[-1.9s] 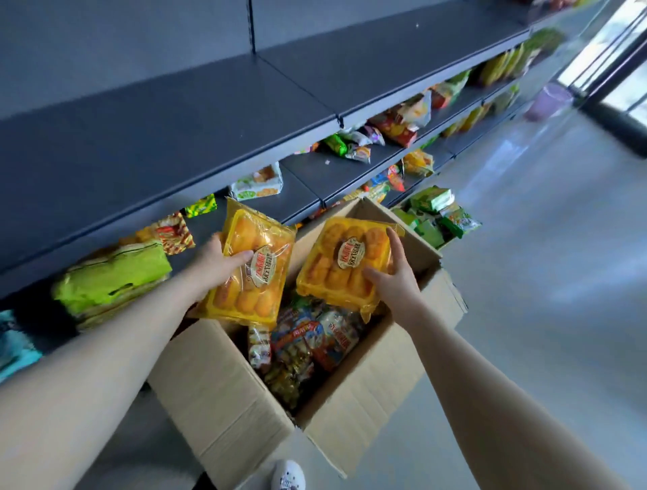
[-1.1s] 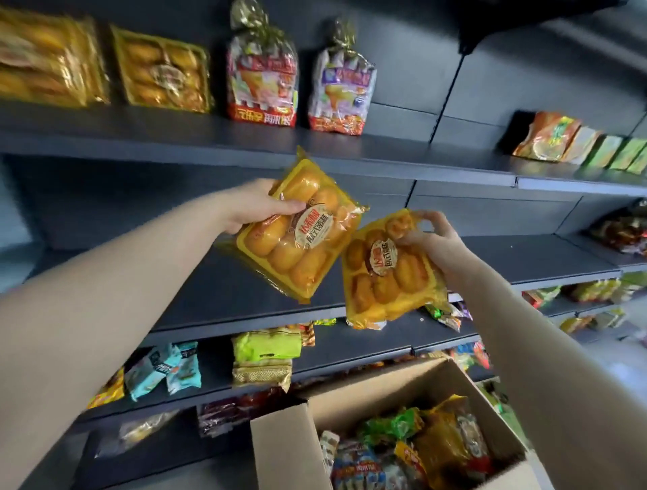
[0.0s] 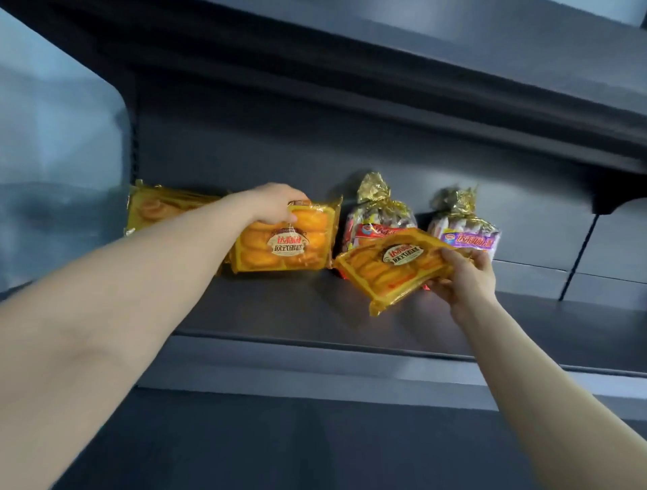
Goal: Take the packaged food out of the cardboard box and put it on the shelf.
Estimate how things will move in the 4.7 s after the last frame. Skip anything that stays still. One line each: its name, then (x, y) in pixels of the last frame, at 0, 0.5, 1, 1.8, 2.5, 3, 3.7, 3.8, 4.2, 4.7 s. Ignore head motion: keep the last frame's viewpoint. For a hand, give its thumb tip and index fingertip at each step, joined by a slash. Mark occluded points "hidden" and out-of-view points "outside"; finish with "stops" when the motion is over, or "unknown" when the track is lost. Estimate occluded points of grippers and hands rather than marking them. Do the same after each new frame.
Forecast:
yellow tray of small cakes: (284, 238) (287, 246) (280, 257) hidden hidden hidden hidden hidden hidden hidden
yellow tray of small cakes: (397, 266) (363, 251) (322, 214) (282, 249) stops
left hand: (301, 219)/(309, 203) (290, 225)/(308, 212) (299, 217)/(283, 188) (252, 239)/(268, 203) (360, 307)/(367, 280) outside outside outside outside outside
right hand: (440, 251)/(454, 251) (402, 247)/(411, 245) (352, 231)/(364, 226) (309, 268)/(328, 244) (413, 339)/(419, 325) outside outside outside outside outside

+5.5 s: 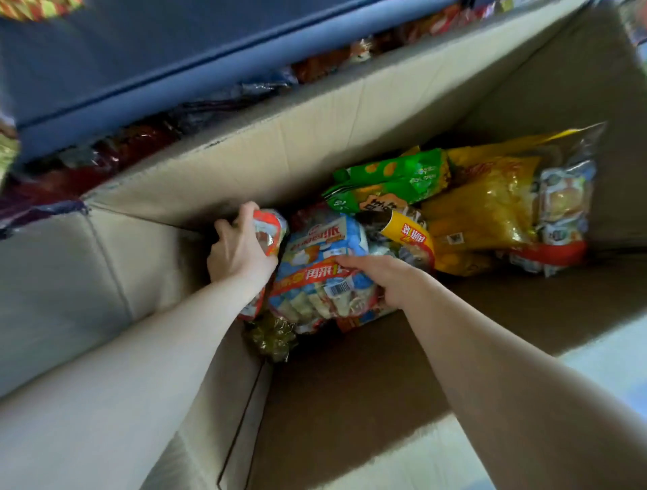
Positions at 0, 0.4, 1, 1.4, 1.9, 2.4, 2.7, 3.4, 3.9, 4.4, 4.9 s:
green-label pie bag with gold tie: (263, 248) (256, 294) hidden hidden hidden hidden hidden hidden hidden hidden hidden
blue pie bag with red top: (321, 271) (405, 306) hidden hidden hidden hidden hidden hidden hidden hidden hidden
left hand: (274, 256)/(254, 213) (265, 268)/(175, 210) unknown
right hand: (334, 262)/(345, 275) (443, 312)/(450, 314) unknown

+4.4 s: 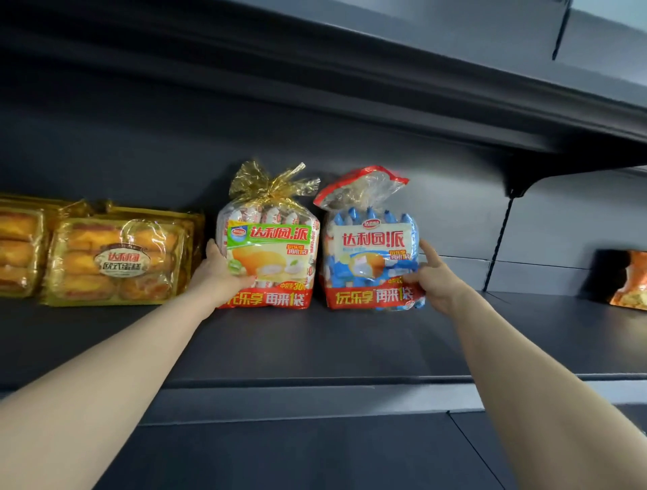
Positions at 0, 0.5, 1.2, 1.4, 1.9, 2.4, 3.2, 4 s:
left hand: (255, 278)/(216, 242) (249, 274)/(223, 246) (301, 313)/(279, 283) (380, 395)/(367, 356) outside outside outside outside
right hand: (399, 281)/(406, 244) (390, 267)/(398, 263) (439, 317)/(439, 293) (506, 410)/(499, 366) outside outside outside outside

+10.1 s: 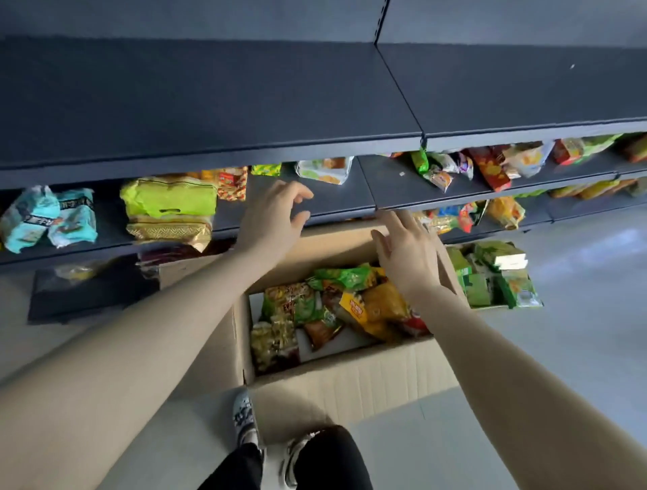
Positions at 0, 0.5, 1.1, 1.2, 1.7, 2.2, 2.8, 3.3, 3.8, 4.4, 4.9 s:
large yellow and red pie bag: (351, 308) (351, 308) (351, 308) (345, 303) (345, 307) (326, 326) (309, 301) (318, 284) (328, 278) (417, 210) outside
left hand: (303, 213)/(306, 197) (313, 296)/(314, 286) (328, 322)/(326, 313) (325, 323)/(323, 314) (314, 322)/(313, 314) (309, 326)/(312, 308) (306, 286)/(301, 288) (302, 258)/(305, 263) (267, 238)/(285, 264) (374, 270)/(340, 258) outside
right hand: (380, 233)/(380, 218) (376, 310)/(374, 299) (358, 318)/(360, 302) (352, 317)/(356, 299) (362, 306)/(357, 297) (344, 325)/(334, 318) (327, 308)/(333, 292) (363, 279)/(365, 287) (370, 256)/(365, 268) (514, 177)/(498, 166) outside

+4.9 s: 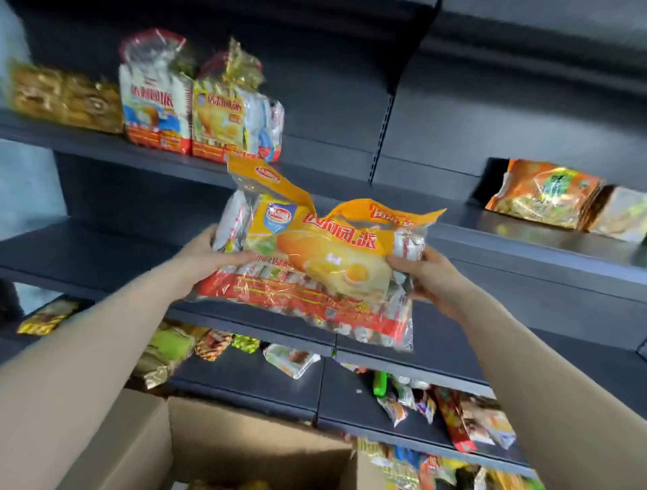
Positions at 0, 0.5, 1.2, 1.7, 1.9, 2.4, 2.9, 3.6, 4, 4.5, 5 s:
large yellow and red pie bag: (315, 263) (355, 174) (354, 148) (348, 147) (348, 145) (344, 141) (344, 141) hidden hidden hidden hidden
left hand: (265, 256)/(244, 231) (292, 183)/(293, 172) (301, 160)/(288, 113) (292, 168)/(295, 138) (300, 161)/(299, 136) (324, 159)/(324, 149) (324, 228)/(326, 218) (281, 446)/(283, 430) outside outside outside
right hand: (384, 262)/(389, 253) (414, 157)/(419, 166) (399, 134)/(402, 144) (371, 152)/(394, 154) (372, 156)/(397, 149) (357, 161)/(367, 151) (345, 231)/(355, 215) (327, 444)/(330, 423) outside outside outside

